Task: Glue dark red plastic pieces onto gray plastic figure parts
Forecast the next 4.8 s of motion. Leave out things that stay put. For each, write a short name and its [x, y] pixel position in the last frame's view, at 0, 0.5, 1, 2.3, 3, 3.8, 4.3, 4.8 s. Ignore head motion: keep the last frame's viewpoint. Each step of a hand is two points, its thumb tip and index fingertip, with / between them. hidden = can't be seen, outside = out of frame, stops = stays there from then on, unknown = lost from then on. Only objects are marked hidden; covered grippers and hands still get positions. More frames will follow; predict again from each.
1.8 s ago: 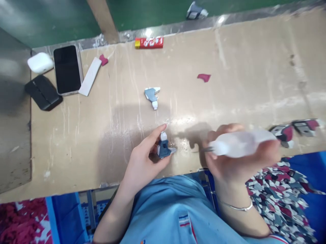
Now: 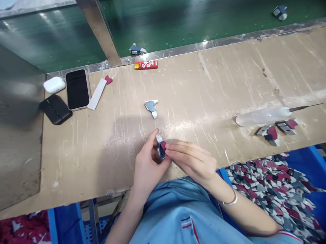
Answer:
gray plastic figure part: [160, 148] [160, 149] [159, 148] [174, 156] [181, 166] [187, 161] [199, 157] [219, 156]
dark red plastic piece: [164, 146] [161, 151] [156, 148] hidden [180, 164] [186, 158] [198, 153] [218, 152]
left hand: [167, 155]/[158, 130] [168, 159]/[160, 131] [162, 151]/[156, 130] [176, 161]/[172, 155] [146, 201]/[150, 174] unknown
right hand: [171, 156]/[161, 151] [169, 155]/[161, 159] [166, 154]/[173, 150] [175, 160]/[172, 153] [174, 174]/[175, 159] [175, 169]/[183, 155] [193, 154]/[196, 151] [216, 154]/[213, 147]

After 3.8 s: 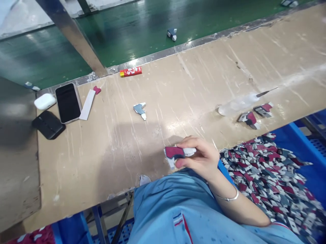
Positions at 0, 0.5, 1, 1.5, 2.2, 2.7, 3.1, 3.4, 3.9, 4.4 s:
gray plastic figure part: [177, 155] [186, 150] [203, 146] [229, 138] [195, 165] [187, 155] [205, 132] [245, 124] [254, 116] hidden
dark red plastic piece: [174, 152] [183, 146] [201, 143] [227, 135] [190, 158] hidden hidden hidden [257, 113] hidden
bunch of dark red plastic pieces: hidden hidden [123, 156] [183, 96] [176, 98] stops
gray and dark red figure part: [249, 119] [249, 119] [249, 119] [249, 119] [249, 119] [249, 119] [249, 119] [249, 119] [249, 119] [236, 116]
gray and dark red figure part: [264, 110] [264, 110] [264, 110] [264, 110] [264, 110] [264, 110] [264, 110] [264, 110] [264, 110] [257, 106]
right hand: [166, 164]/[173, 150] [181, 148]/[184, 145] [200, 144]/[198, 139] [229, 137]/[223, 134] [187, 182]/[196, 163] [186, 171]/[186, 153] [206, 134]/[202, 136] [244, 123]/[240, 126] [249, 128]/[249, 121] [231, 119]/[236, 117]

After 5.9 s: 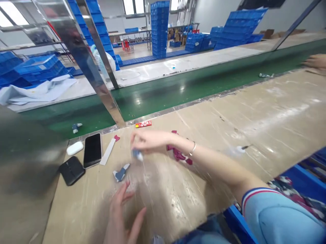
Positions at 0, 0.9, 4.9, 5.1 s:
translucent glue bottle: [235, 152] [226, 154] hidden hidden
gray plastic figure part: [137, 154] [167, 198] [173, 200] [175, 201]
right hand: [135, 145]/[134, 140] [229, 153]/[220, 154] unknown

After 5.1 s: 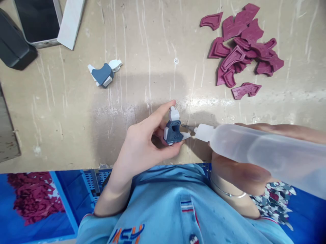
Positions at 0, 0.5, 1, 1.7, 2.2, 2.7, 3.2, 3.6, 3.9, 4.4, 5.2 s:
gray plastic figure part: [174, 131] [172, 131] [171, 130] [173, 131] [168, 132] [170, 129] [171, 130] [170, 132] [171, 131] [171, 131] [168, 135]
dark red plastic piece: [243, 91] [243, 91] [243, 91] [243, 91] [243, 91] [218, 107] [180, 131] [175, 130] [175, 130] [174, 135] [167, 136]
left hand: [178, 141]/[177, 102] [178, 141]/[176, 103] [178, 141]/[174, 104] [188, 145]/[176, 116] [178, 141]/[172, 107] [178, 141]/[171, 103] [173, 143]/[174, 104] [176, 142]/[177, 105] [176, 141]/[175, 106] [183, 150]/[174, 103] [195, 145]/[169, 116]

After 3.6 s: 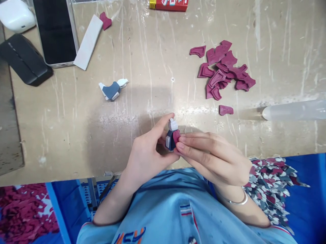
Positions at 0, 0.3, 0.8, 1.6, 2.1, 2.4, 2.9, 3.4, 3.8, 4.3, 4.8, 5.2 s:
gray plastic figure part: [171, 138] [172, 138] [172, 137] [169, 140] [171, 140] [171, 140] [170, 140] [170, 140] [174, 136] [178, 142] [181, 139] [290, 146]
dark red plastic piece: [176, 136] [176, 136] [175, 141] [169, 142] [172, 141] [172, 142] [170, 142] [170, 143] [175, 139] [224, 142] [264, 144] [292, 145]
left hand: [176, 148]/[175, 115] [176, 146]/[174, 115] [184, 153]/[173, 113] [193, 148]/[170, 125] [194, 149]/[172, 122] [193, 150]/[174, 125] [186, 151]/[176, 122] [182, 151]/[180, 123] [182, 145]/[173, 115] [183, 150]/[177, 128] [185, 146]/[180, 136] [193, 31]/[179, 43]
right hand: [180, 149]/[168, 150] [181, 149]/[170, 148] [183, 150]/[175, 152] [180, 151]/[190, 151] [179, 152]/[195, 152] [177, 153]/[191, 156] [177, 154]/[195, 155] [175, 154]/[195, 154] [178, 151]/[200, 152] [183, 151]/[199, 120] [180, 144]/[194, 132] [290, 141]/[299, 142]

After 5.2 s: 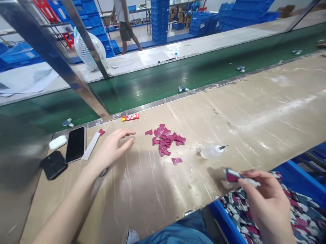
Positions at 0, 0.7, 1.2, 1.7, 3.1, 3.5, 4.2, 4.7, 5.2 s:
translucent glue bottle: [212, 152] [212, 152] [212, 152] [212, 151] [178, 188] [178, 189] [177, 192] [175, 195] [187, 189]
gray plastic figure part: [236, 177] [233, 155] [237, 156] stops
dark red plastic piece: [233, 177] [237, 162] [239, 153] [239, 153] hidden hidden hidden hidden hidden
gray plastic figure part: [183, 89] [183, 89] [160, 87] [123, 181] [146, 190] stops
left hand: [136, 139]/[136, 137] [166, 94]/[163, 92] [158, 93]/[157, 90] [129, 176]/[125, 170] [151, 199]/[149, 172] [151, 199]/[149, 173] [150, 200]/[150, 173] stops
right hand: [229, 174]/[236, 173] [248, 157]/[228, 153] [271, 154]/[259, 150] [225, 147]/[201, 147] [166, 193]/[170, 181] [165, 194]/[170, 182] [164, 196]/[169, 184] [162, 198]/[165, 183] [160, 201]/[165, 183]

